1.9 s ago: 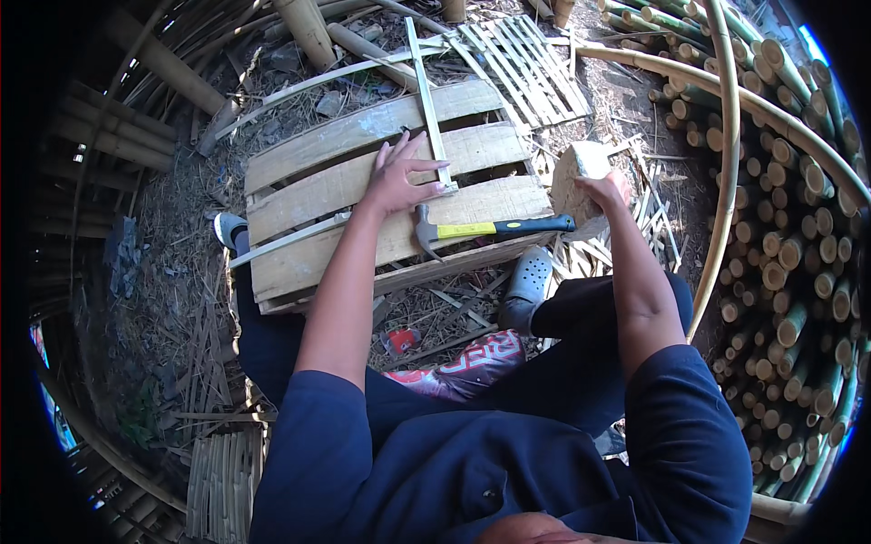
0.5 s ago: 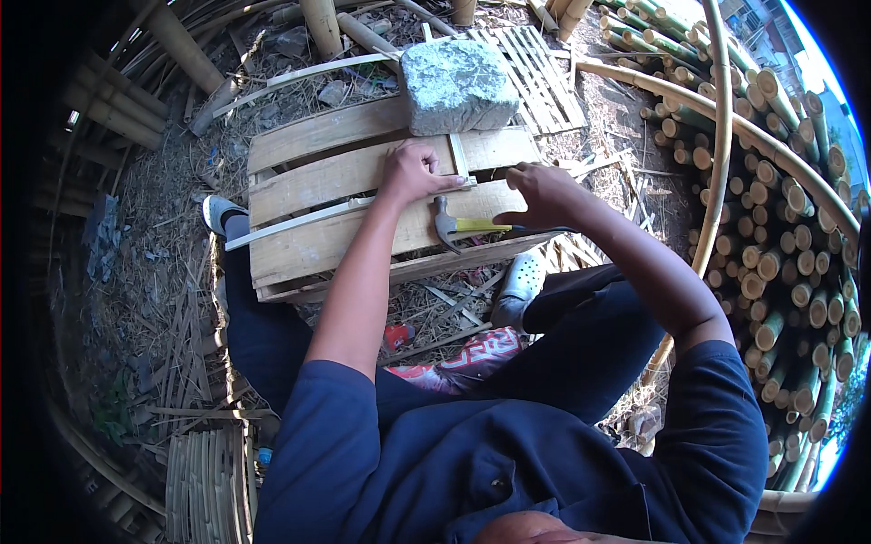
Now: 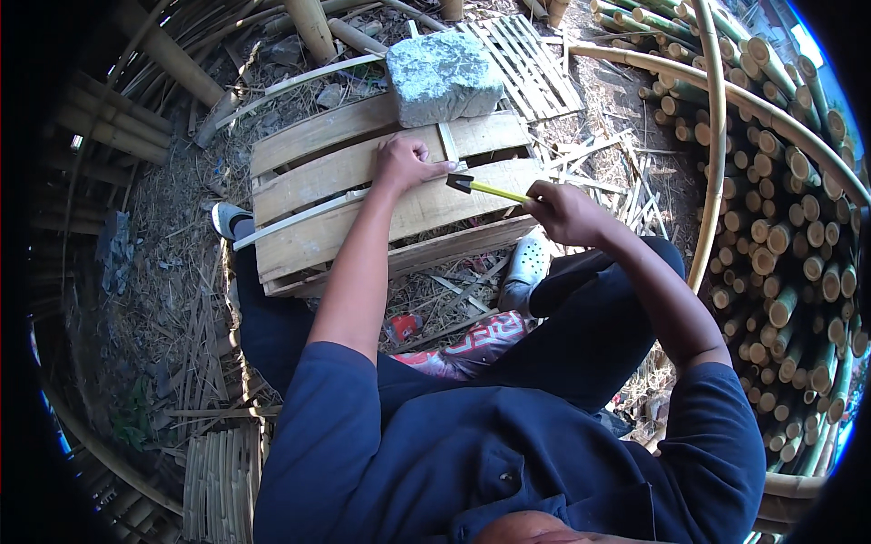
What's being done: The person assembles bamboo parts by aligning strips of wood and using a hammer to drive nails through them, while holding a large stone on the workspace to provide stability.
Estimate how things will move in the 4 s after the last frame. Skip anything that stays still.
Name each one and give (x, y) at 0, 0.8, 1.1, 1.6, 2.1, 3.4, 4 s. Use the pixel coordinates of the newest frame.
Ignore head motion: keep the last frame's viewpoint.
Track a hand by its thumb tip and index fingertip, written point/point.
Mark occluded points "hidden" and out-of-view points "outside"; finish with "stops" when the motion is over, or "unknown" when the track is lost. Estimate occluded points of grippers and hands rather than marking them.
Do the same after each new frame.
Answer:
yellow-handled claw hammer: (497, 192) (492, 171) (491, 166) (492, 162) (500, 156) (521, 163) (513, 166)
left hand: (448, 169)/(411, 165) (407, 140)/(369, 130) (406, 140)/(368, 130) (407, 139)/(370, 127) stops
right hand: (527, 205)/(539, 210) (515, 192)/(532, 204) (512, 192)/(531, 203) (510, 186)/(528, 196) (511, 187)/(530, 195) (514, 189)/(529, 200) (511, 191)/(525, 204)

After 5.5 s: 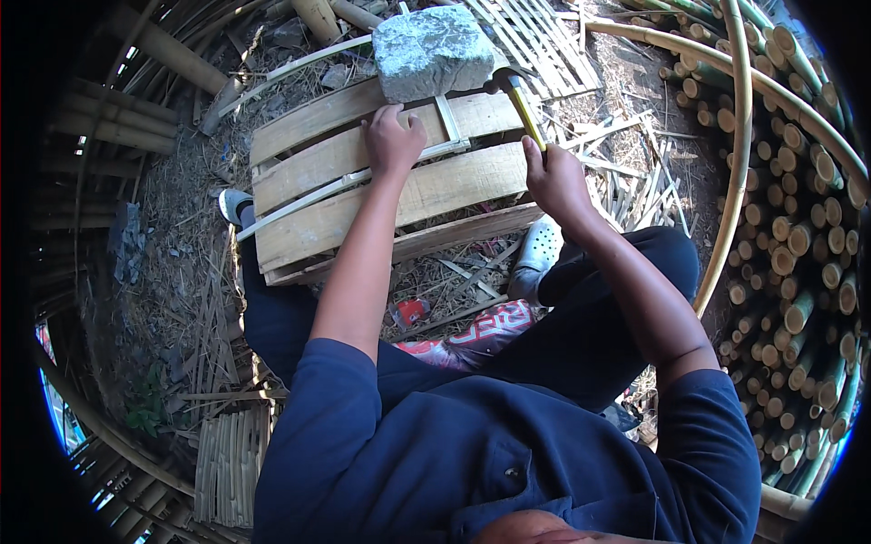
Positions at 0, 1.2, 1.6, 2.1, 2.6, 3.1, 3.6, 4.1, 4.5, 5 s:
yellow-handled claw hammer: (524, 116) (528, 110) (528, 111) (521, 129) (520, 130) (520, 130) (522, 132) (503, 144) (495, 162) (502, 153)
left hand: (411, 122)/(397, 107) (442, 146)/(455, 123) (451, 152)/(446, 133) (452, 154)/(448, 136) (447, 160)/(447, 139) (448, 166)/(449, 144) (442, 144)/(443, 150) (410, 125)/(369, 114) (411, 126)/(374, 113) (414, 126)/(379, 111)
right hand: (524, 139)/(539, 169) (528, 136)/(539, 166) (518, 140)/(537, 174) (538, 161)/(544, 160) (539, 163)/(543, 162) (540, 163)/(544, 161) (542, 166)/(546, 161) (526, 171)/(543, 190) (519, 184)/(539, 197) (514, 192)/(535, 202)

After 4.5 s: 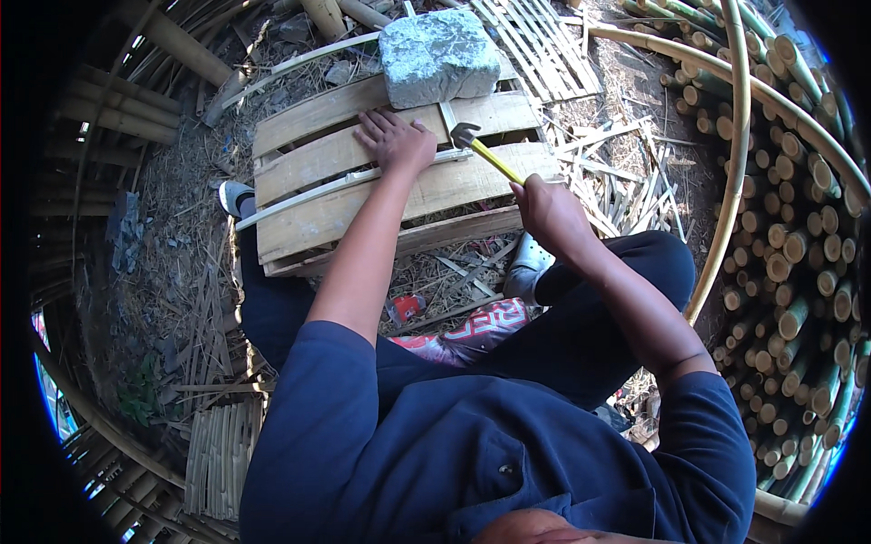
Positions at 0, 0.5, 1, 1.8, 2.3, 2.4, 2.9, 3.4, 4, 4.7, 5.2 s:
yellow-handled claw hammer: (495, 160) (502, 152) (497, 167) (499, 177) (518, 173) (493, 184) (505, 170) (515, 154) (527, 153) (506, 150) (493, 166)
right hand: (518, 182)/(537, 195) (513, 190)/(533, 200) (515, 196)/(533, 207) (514, 203)/(532, 211) (516, 204)/(534, 212) (512, 208)/(531, 214) (517, 196)/(536, 207) (519, 188)/(534, 201) (524, 186)/(537, 204) (517, 183)/(533, 199) (508, 197)/(527, 210)

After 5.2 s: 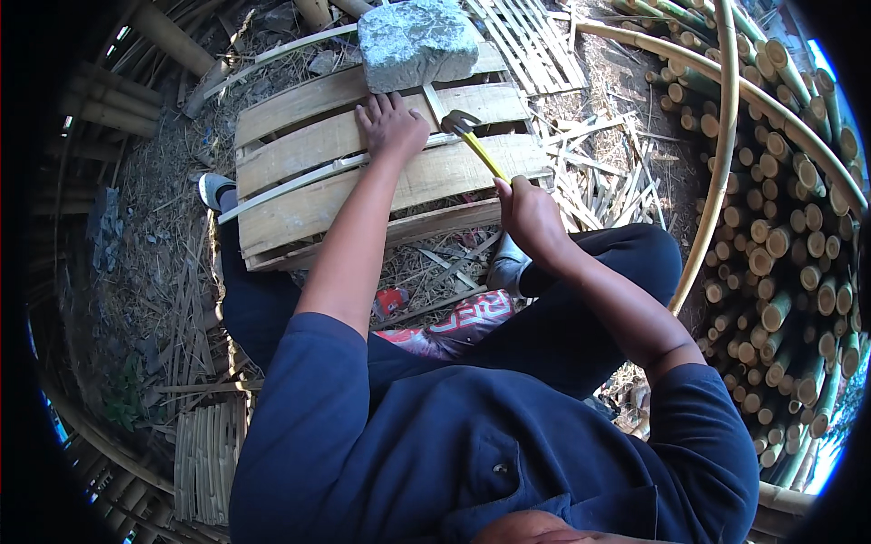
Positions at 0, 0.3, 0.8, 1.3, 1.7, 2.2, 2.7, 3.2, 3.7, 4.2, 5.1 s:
yellow-handled claw hammer: (483, 155) (484, 160) (488, 156) (528, 93) (502, 121) (498, 120) (496, 115) (491, 108) (492, 109) (495, 116) (509, 130)
left hand: (411, 109)/(388, 89) (412, 108)/(390, 87) (416, 107)/(395, 86) (444, 124)/(438, 101) (452, 135)/(452, 117) (454, 132)/(450, 117) (447, 131)/(445, 109) (455, 134)/(450, 120) (457, 134)/(448, 121) (441, 129)/(445, 100) (462, 142)/(460, 106)
right hand: (497, 186)/(516, 200) (498, 194)/(515, 209) (499, 185)/(514, 202) (537, 122)/(548, 141) (508, 144)/(522, 149) (506, 152)/(517, 146) (490, 140)/(504, 133) (463, 140)/(473, 132) (471, 144)/(478, 133) (496, 133)/(513, 134) (449, 29)/(455, 46)

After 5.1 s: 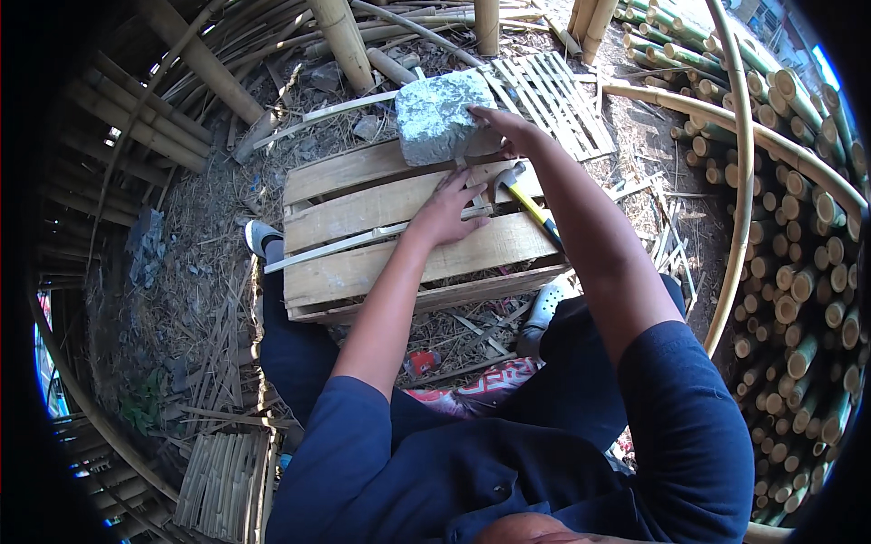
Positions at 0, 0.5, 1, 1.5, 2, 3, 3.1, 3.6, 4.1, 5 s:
large grey stone block: (446, 117) (430, 121) (427, 127) stops
yellow-handled claw hammer: (532, 208) (532, 208) (532, 208) (520, 205) (522, 192) (533, 226) (540, 235) (511, 246) (516, 252) (514, 236)
left hand: (485, 221)/(482, 185) (479, 224)/(477, 199) (480, 231)/(476, 205) (428, 190)/(395, 174) stops
right hand: (469, 110)/(477, 125) (451, 113)/(457, 130) (453, 120)/(467, 141) (528, 243)/(552, 239) (541, 223)/(555, 231) (554, 257)/(570, 259) (553, 267)/(568, 270) (516, 289)/(524, 292) (519, 292)/(524, 300) (518, 279)/(522, 289)

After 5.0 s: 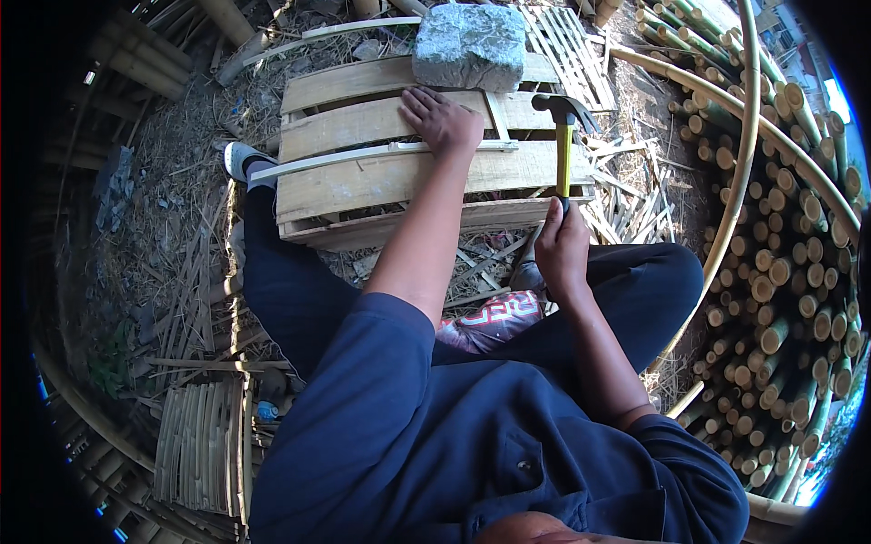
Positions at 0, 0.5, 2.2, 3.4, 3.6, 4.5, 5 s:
yellow-handled claw hammer: (563, 155) (534, 178) (318, 140) (325, 130) (341, 100) outside (554, 162)
right hand: (552, 201)/(552, 214) (535, 215)/(539, 231) (359, 167)/(375, 149) (356, 156)/(375, 160) (380, 123)/(401, 124) (515, 26)/(537, 33) (568, 192)/(581, 215)

